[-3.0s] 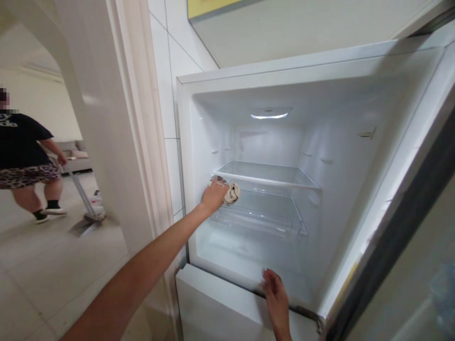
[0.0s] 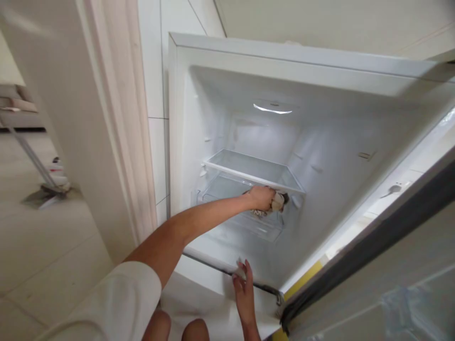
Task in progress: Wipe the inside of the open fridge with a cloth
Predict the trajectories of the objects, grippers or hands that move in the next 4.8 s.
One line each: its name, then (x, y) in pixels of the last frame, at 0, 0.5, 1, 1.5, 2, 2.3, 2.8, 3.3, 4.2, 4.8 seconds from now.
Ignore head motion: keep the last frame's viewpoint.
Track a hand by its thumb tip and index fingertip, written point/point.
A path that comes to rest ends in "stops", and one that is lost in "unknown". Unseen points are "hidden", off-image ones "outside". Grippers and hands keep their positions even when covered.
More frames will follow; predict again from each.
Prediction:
beige cloth with dark print: (272, 203) (216, 186) (222, 180) (226, 177) (241, 184) (263, 194) (255, 210) (216, 199) (240, 205) (258, 209)
left hand: (268, 206)/(269, 198) (218, 182)/(219, 183) (227, 176)/(224, 173) (228, 172)/(228, 172) (246, 186)/(248, 183) (267, 196)/(270, 193) (251, 211)/(259, 215) (214, 196)/(218, 198) unknown
right hand: (237, 274)/(244, 262) (249, 234)/(253, 231) (258, 214)/(256, 220) stops

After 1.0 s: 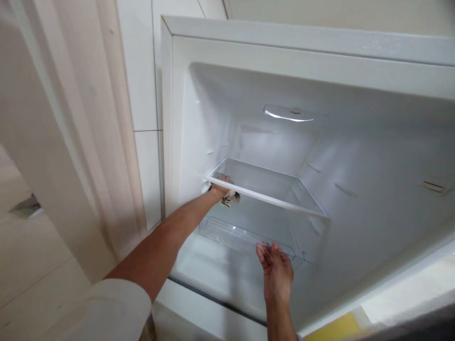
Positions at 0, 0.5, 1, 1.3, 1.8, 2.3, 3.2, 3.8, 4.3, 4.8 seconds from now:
beige cloth with dark print: (227, 193) (231, 189) (248, 197) (273, 210) (268, 232) (222, 219) (250, 226) (271, 231) (252, 221) (231, 209)
left hand: (232, 189)/(229, 186) (233, 184)/(233, 184) (254, 199)/(256, 196) (279, 213)/(281, 208) (263, 235)/(272, 239) (219, 216)/(223, 217) unknown

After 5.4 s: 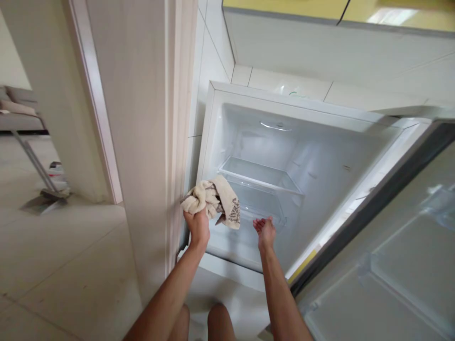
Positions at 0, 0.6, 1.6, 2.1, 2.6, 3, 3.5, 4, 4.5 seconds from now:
beige cloth with dark print: (213, 201) (227, 226) (281, 212) (304, 194) (256, 173) (234, 162) (251, 164) (252, 168) (253, 174)
left hand: (208, 197)/(199, 194) (222, 230)/(215, 220) (217, 232)/(201, 208) (205, 187)/(194, 179) (207, 189)/(195, 181) (207, 191)/(196, 183) stops
right hand: (270, 213)/(263, 220) (240, 243)/(241, 227) (294, 208)/(292, 208) (305, 194)/(313, 193) (244, 171)/(248, 165) (225, 162)/(227, 157) (245, 162)/(249, 161) unknown

